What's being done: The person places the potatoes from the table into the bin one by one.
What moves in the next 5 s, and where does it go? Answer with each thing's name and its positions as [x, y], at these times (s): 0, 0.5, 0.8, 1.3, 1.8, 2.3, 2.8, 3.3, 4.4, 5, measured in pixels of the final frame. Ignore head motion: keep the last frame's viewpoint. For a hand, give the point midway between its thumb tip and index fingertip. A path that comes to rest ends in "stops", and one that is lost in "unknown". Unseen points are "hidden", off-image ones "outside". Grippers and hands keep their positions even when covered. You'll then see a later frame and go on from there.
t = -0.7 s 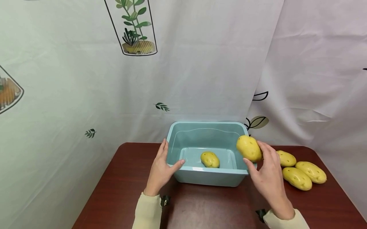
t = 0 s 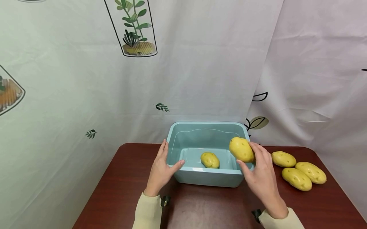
yellow potato: [241, 149] [238, 150] [237, 151] [234, 152] [234, 153] [234, 155] [227, 163] stops
right hand: [243, 154] [240, 155] [238, 156] [235, 156] [235, 157] [234, 157] [234, 157] [234, 157] [245, 156] [252, 157]

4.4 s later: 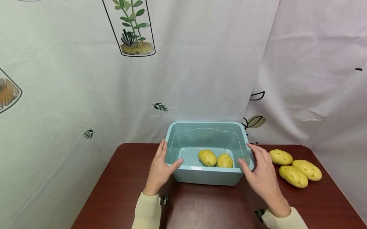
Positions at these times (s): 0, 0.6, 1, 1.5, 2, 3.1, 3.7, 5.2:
right hand: [243, 154] [250, 155] [254, 157] [261, 158] [269, 161] [278, 165] [283, 167] [290, 170]

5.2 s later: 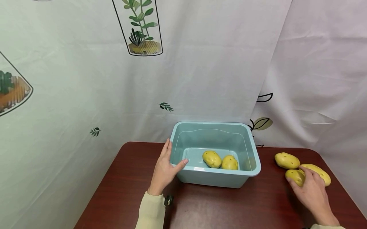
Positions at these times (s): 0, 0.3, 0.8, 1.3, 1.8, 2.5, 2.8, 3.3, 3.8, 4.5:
right hand: [297, 174] [298, 175] [299, 176] [300, 178] [302, 182] [302, 181] [303, 181] [302, 180] stops

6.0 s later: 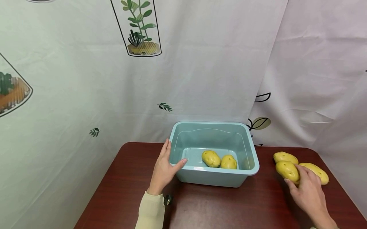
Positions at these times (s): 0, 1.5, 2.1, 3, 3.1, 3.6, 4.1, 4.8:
long yellow potato: [288, 171] [286, 166] [286, 164] [284, 163] [283, 163] [280, 161] [278, 160] [275, 158]
right hand: [293, 176] [291, 171] [289, 169] [287, 167] [287, 166] [284, 164] [281, 163] [279, 161]

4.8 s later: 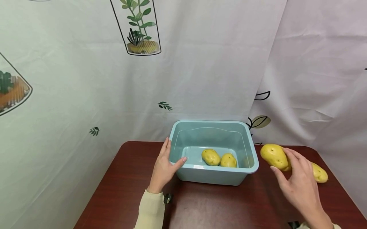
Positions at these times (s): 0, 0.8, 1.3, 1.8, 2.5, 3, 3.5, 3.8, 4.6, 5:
long yellow potato: [275, 156] [269, 154] [265, 153] [260, 152] [252, 151] [248, 150] [243, 150] [241, 151] [235, 150] [233, 151]
right hand: [278, 159] [272, 157] [268, 157] [262, 156] [254, 154] [250, 155] [246, 155] [243, 154] [237, 154] [235, 155]

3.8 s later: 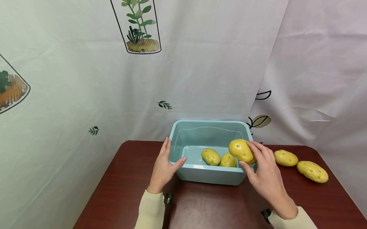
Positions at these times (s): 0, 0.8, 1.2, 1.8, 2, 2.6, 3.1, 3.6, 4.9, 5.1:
long yellow potato: [241, 151] [236, 151] [233, 151] [231, 152] [231, 152] [226, 165] stops
right hand: [243, 154] [238, 155] [235, 155] [232, 155] [232, 156] [232, 157] [236, 156] [241, 156] [257, 155] [261, 156]

